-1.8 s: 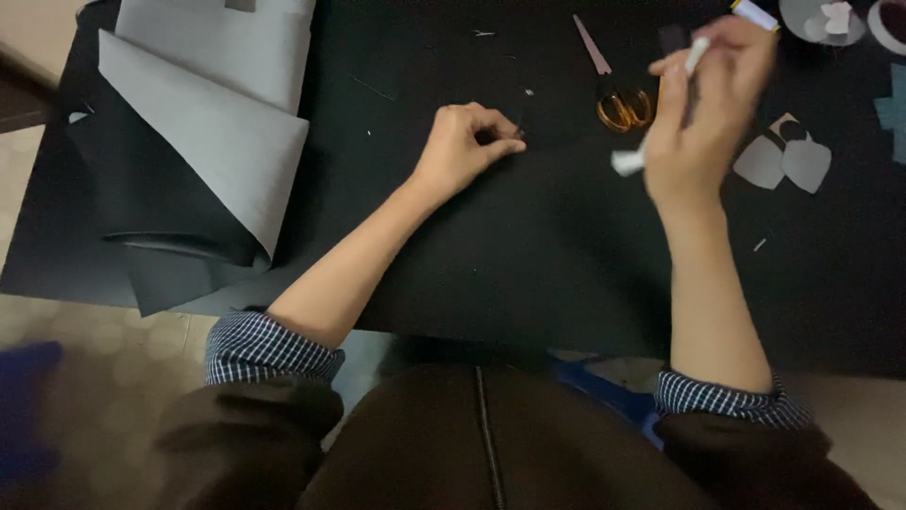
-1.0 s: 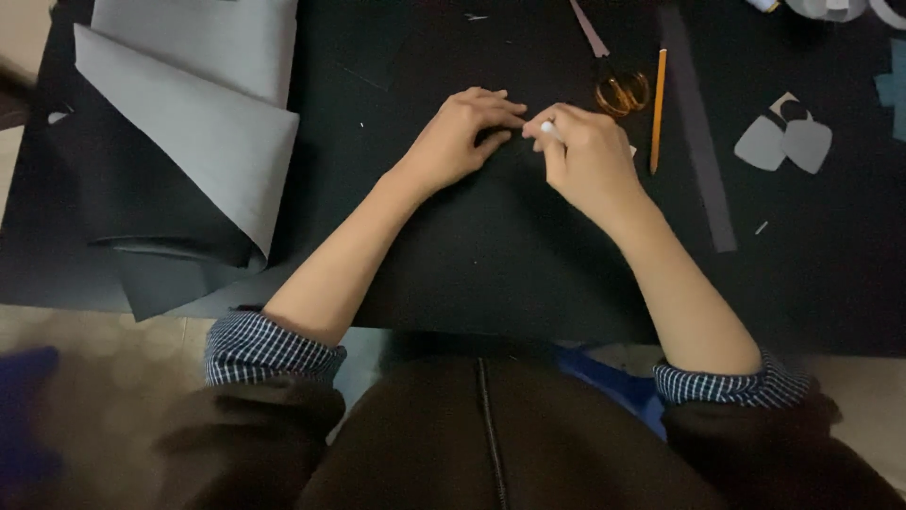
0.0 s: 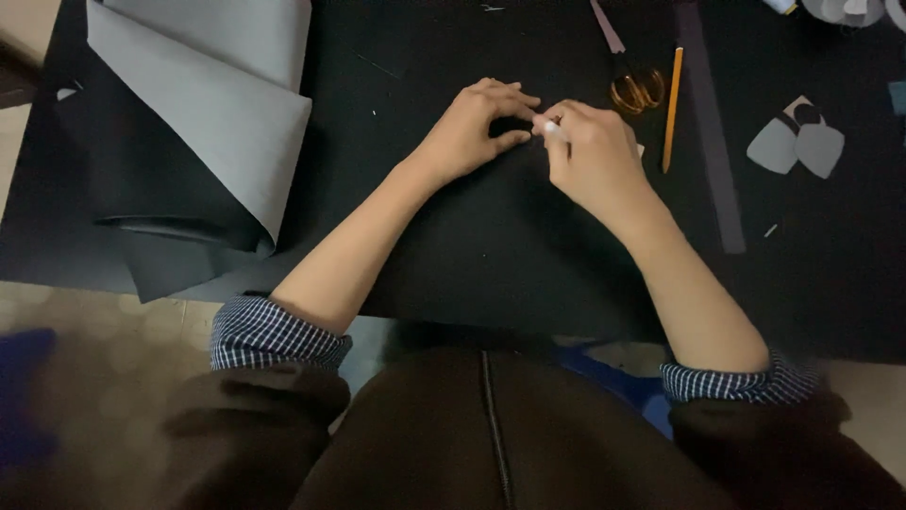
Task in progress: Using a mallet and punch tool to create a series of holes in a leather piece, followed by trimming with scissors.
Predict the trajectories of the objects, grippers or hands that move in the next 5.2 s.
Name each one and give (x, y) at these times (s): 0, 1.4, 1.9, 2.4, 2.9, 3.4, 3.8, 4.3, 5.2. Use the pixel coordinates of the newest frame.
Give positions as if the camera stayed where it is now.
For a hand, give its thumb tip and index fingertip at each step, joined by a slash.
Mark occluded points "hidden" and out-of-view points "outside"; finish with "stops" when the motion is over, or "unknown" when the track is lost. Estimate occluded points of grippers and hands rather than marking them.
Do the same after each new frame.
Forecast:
white mallet: (553, 130) (578, 110) (573, 110) (576, 104) (568, 116) (677, 91) (640, 45) (564, 46) (566, 51)
thin dark metal punch tool: hidden (559, 120) (555, 120) (555, 96) (556, 105) (543, 81) (515, 57) (513, 59) (511, 67)
left hand: (529, 140)/(542, 119) (528, 136)/(537, 119) (530, 138)/(539, 122) (536, 113)/(548, 97) (544, 136)/(554, 88) (533, 116)/(542, 93) (513, 90)/(514, 78) (511, 90)/(515, 70) (508, 93)/(513, 80)
right hand: (542, 127)/(537, 127) (562, 104)/(556, 115) (557, 113)/(549, 114) (540, 105)/(549, 129) (546, 107)/(542, 108) (786, 46)/(713, 43) (722, 31)/(689, 31) (594, 98)/(582, 87) (598, 96)/(596, 81)

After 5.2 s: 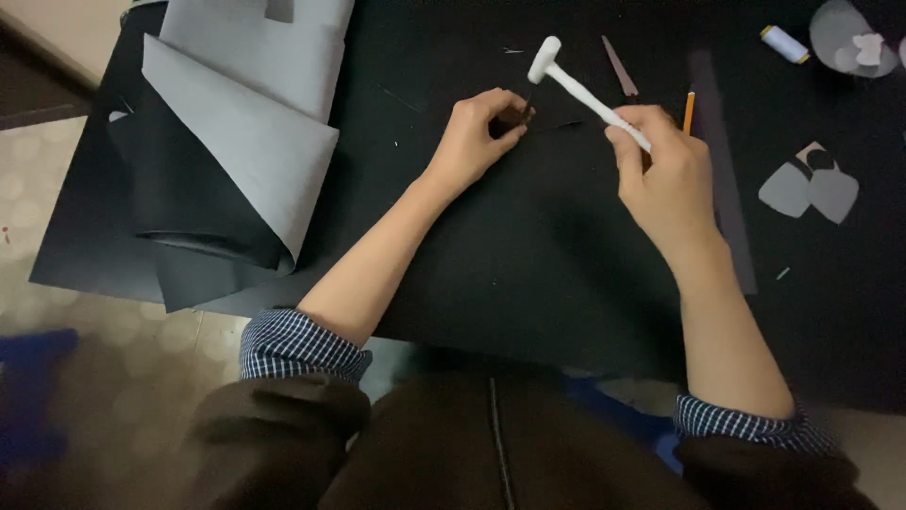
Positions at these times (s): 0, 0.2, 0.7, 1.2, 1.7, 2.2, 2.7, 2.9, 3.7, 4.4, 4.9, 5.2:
white mallet: (580, 92) (593, 75) (606, 69) (588, 83) (586, 89) (584, 90) (608, 68) (592, 78) (594, 77) (632, 81) (629, 149) (596, 161)
thin dark metal punch tool: (528, 103) (532, 98) (532, 97) (532, 99) (533, 100) (531, 99) (533, 99) (532, 97) (530, 98) (532, 101) (567, 134) (565, 151)
left hand: (525, 127)/(530, 116) (524, 132)/(530, 117) (525, 131)/(529, 121) (524, 130)/(529, 113) (526, 131)/(529, 115) (532, 124)/(526, 121) (532, 130)/(528, 125) (531, 128)/(528, 122) (530, 128)/(529, 119) (532, 129)/(529, 122) (563, 171)/(564, 157) (566, 175)/(567, 165)
right hand: (610, 134)/(609, 120) (622, 123)/(626, 117) (631, 121)/(635, 113) (615, 123)/(620, 120) (611, 123)/(605, 118) (614, 134)/(613, 120) (628, 123)/(632, 112) (620, 129)/(622, 119) (627, 124)/(626, 121) (656, 105)/(661, 101) (583, 139)/(604, 101) (554, 151)/(562, 146)

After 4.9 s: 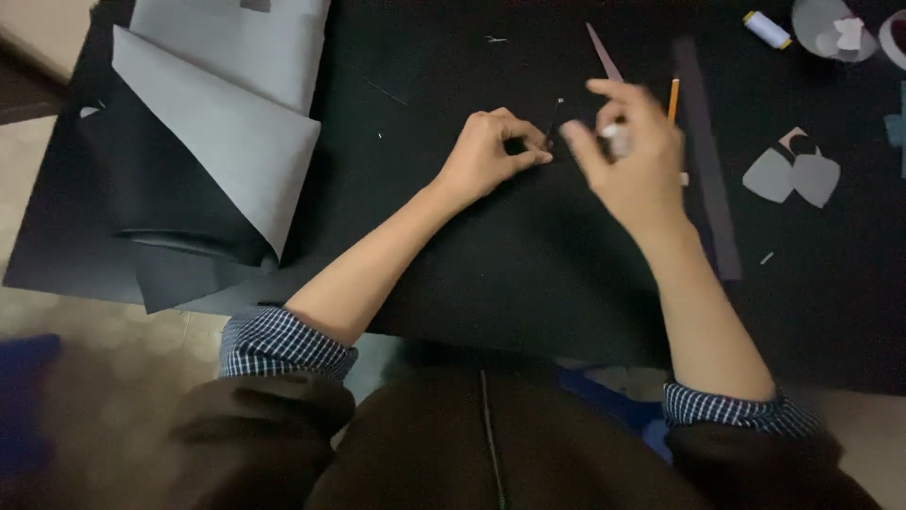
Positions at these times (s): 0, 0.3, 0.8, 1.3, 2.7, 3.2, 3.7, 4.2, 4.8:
white mallet: (614, 137) (583, 151) (584, 149) (588, 148) (572, 155) (563, 164) (582, 146) (559, 181) (581, 158)
thin dark metal punch tool: (553, 123) (552, 141) (566, 142) (570, 139) (554, 146) (557, 144) (561, 142) (549, 160) (570, 138)
right hand: (568, 128)/(588, 89) (540, 141)/(548, 136) (553, 131)/(557, 146) (561, 127)/(557, 144) (558, 145)/(553, 153) (553, 152)/(549, 160) (555, 130)/(559, 154) (539, 157)/(546, 165) (573, 138)/(565, 142)

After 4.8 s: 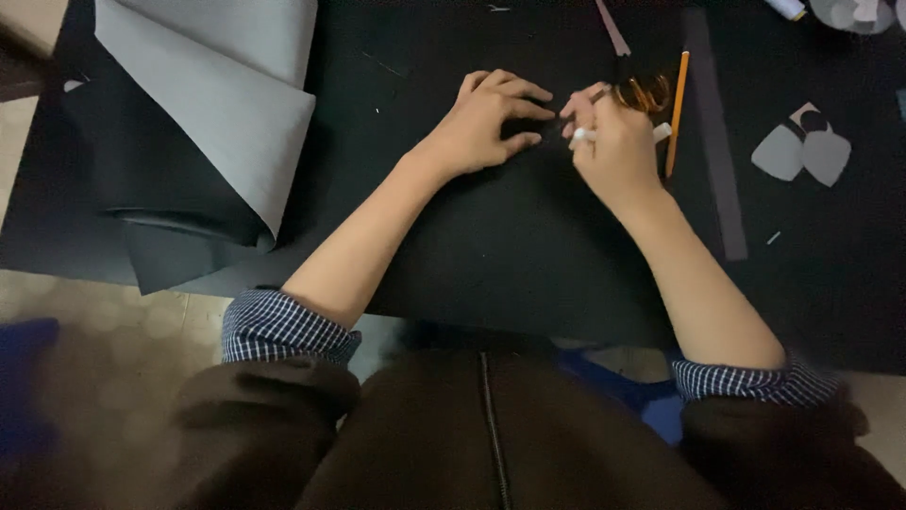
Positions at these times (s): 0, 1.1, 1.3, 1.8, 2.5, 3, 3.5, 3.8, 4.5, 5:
white mallet: (586, 135) (581, 132) (580, 132) (583, 133) (593, 126) (709, 84) (588, 51) (584, 59) (606, 47) (589, 64)
thin dark metal punch tool: (575, 113) (565, 116) (564, 116) (563, 116) (571, 112) (538, 71) (538, 68) (544, 79) (538, 68) (535, 73)
left hand: (537, 140)/(554, 117) (537, 141)/(554, 115) (537, 143)/(555, 115) (532, 123)/(542, 100) (556, 137)/(561, 123) (531, 104)/(532, 96) (527, 103)/(526, 96) stops
right hand: (578, 113)/(570, 117) (562, 110)/(562, 115) (570, 114)/(565, 117) (567, 120)/(557, 120) (560, 112)/(566, 131) (828, 60)/(743, 61) (609, 101)/(593, 73) (594, 106)/(598, 82) (622, 89)/(624, 82) (604, 100)/(603, 90)

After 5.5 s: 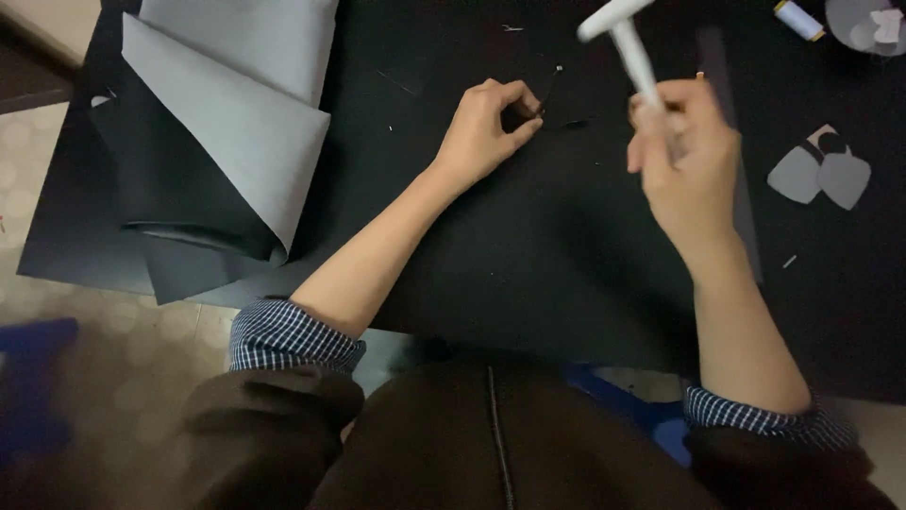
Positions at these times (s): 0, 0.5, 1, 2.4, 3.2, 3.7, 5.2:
white mallet: (633, 54) (611, 75) (628, 70) (633, 57) (627, 62) (591, 84) (614, 83)
right hand: (643, 108)/(641, 104) (623, 121)/(624, 106) (629, 117)/(634, 115) (636, 116)/(619, 129) (633, 115)/(624, 132) (602, 135)/(588, 143) (619, 117)/(614, 136)

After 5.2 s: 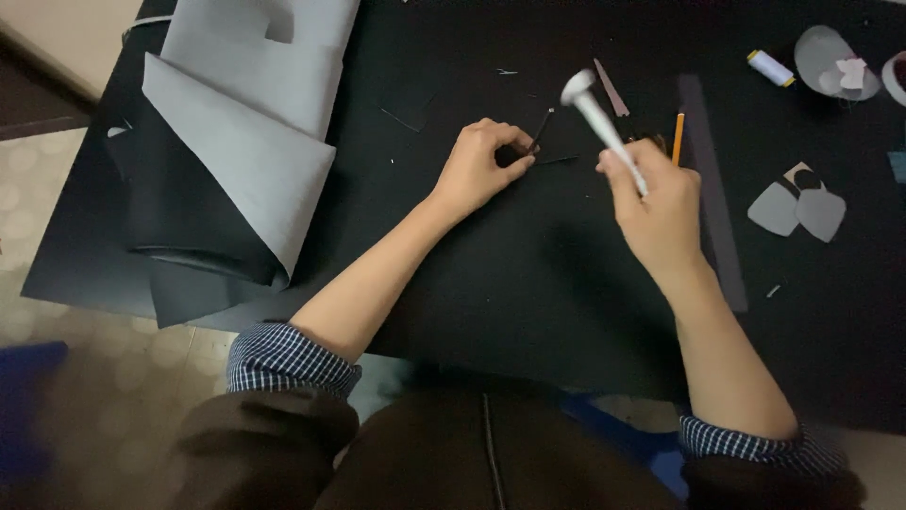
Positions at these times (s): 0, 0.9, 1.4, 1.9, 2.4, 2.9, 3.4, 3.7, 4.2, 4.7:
white mallet: (600, 123) (618, 113) (593, 156) (586, 152) (576, 146) (587, 139) (556, 162) (563, 151) (556, 169) (577, 141)
thin dark metal punch tool: (542, 129) (543, 134) (557, 163) (566, 171) (556, 184) (558, 184) (550, 187) (552, 184) (545, 183) (554, 179)
left hand: (533, 161)/(533, 149) (533, 162)/(532, 152) (551, 184)/(546, 175) (540, 185)/(557, 178) (542, 192)/(549, 177) (542, 198)/(549, 177) (540, 199)/(543, 178) (540, 195)/(550, 175) (535, 176)/(546, 159) (541, 180)/(551, 159)
right hand: (605, 154)/(601, 171) (615, 155)/(600, 165) (572, 174)/(593, 149) (564, 157)/(574, 169) (567, 162)/(560, 179) (571, 150)/(565, 177) (561, 167)/(557, 179) (564, 156)/(565, 178) (559, 168)/(553, 178) (564, 151)/(557, 171)

